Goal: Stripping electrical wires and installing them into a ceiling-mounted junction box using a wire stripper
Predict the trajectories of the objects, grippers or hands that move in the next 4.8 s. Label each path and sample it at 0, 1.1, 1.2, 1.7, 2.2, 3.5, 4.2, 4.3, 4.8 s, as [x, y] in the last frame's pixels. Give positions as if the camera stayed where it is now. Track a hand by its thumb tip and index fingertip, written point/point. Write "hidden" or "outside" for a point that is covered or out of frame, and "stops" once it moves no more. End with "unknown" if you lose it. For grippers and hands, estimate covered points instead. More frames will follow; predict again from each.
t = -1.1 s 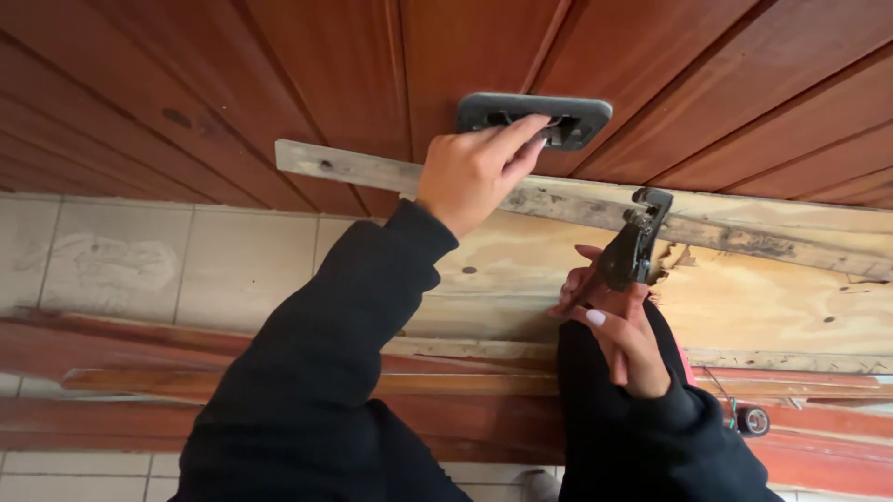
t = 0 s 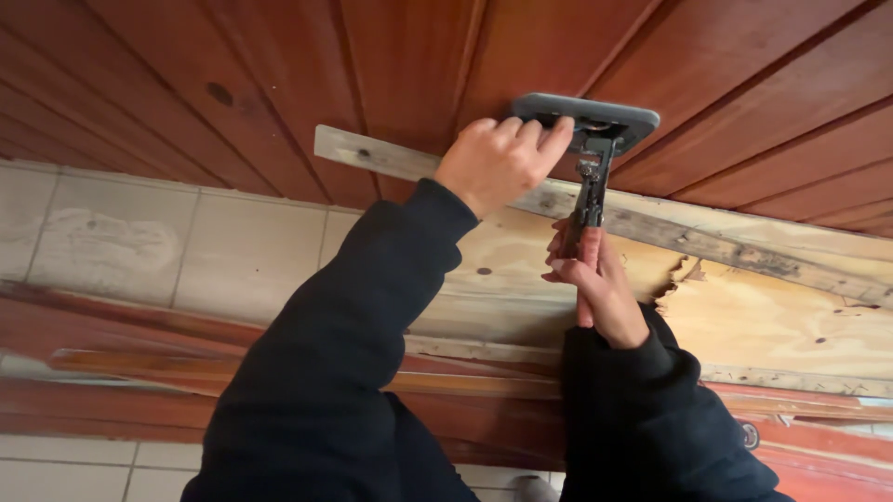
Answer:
wire stripper with red handles: [590, 206] [592, 206] [596, 205] [577, 203] [557, 207] [562, 193] [557, 188] [552, 190] [548, 188]
left hand: [547, 129]/[566, 119] [547, 136]/[574, 127] [551, 136]/[569, 129] [546, 144]/[555, 138] [534, 147]/[546, 137] [541, 141]/[554, 125] [530, 149]/[543, 130] [532, 157]/[544, 136] [548, 186]/[535, 234]
right hand: [554, 265]/[555, 228] [547, 253]/[561, 220] [551, 249]/[565, 220] [542, 253]/[554, 232] [520, 242]/[544, 230] [515, 211]/[565, 205] [533, 209]/[538, 215] [519, 203]/[527, 216] [504, 200]/[530, 226]

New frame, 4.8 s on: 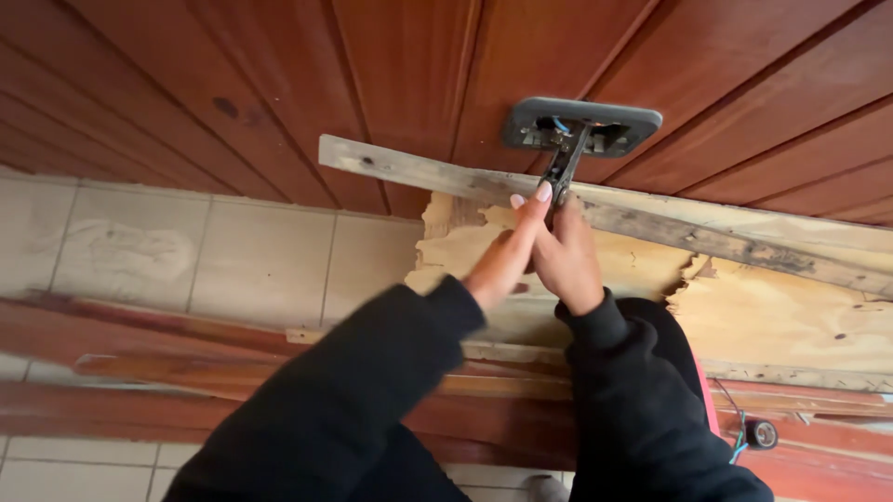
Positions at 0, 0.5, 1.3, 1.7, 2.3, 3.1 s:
left hand: [556, 185]/[544, 232] [563, 200]/[550, 231] [573, 216]/[562, 228] [578, 223]/[552, 229] [571, 213]/[550, 230] [535, 211]/[529, 218]
right hand: [513, 200]/[540, 224] [515, 218]/[548, 239] [558, 212]/[536, 212] [540, 207]/[536, 224] [529, 204]/[529, 235] [588, 185]/[549, 238]

